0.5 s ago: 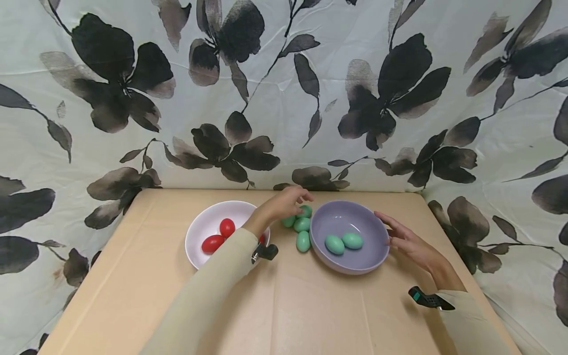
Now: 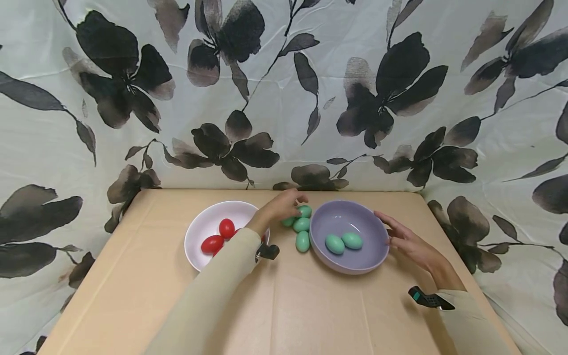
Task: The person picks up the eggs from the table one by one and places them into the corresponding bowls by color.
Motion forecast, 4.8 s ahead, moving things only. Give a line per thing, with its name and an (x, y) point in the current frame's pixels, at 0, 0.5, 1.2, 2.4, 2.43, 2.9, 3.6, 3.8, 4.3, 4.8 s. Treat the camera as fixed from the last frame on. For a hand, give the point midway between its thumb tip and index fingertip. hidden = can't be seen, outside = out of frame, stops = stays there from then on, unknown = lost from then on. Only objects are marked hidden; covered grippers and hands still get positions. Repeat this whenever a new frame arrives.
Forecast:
green plastic egg: (304, 211) (305, 208) (305, 208) (298, 201) (298, 201) (301, 200) (309, 208) (312, 211) (316, 215) (323, 220)
left hand: (303, 208) (305, 206) (305, 207) (298, 201) (298, 201) (302, 199) (310, 206) (313, 209) (318, 213) (325, 220)

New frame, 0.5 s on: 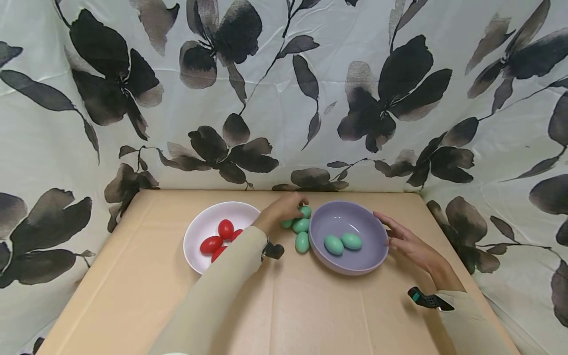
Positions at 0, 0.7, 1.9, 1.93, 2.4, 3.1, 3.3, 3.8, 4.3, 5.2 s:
green plastic egg: (304, 211) (304, 212) (296, 205) (296, 205) (300, 203) (308, 211) (310, 214) (315, 218) (322, 224) (336, 240)
left hand: (304, 209) (304, 210) (297, 204) (297, 204) (300, 202) (309, 210) (311, 213) (316, 217) (323, 224) (338, 241)

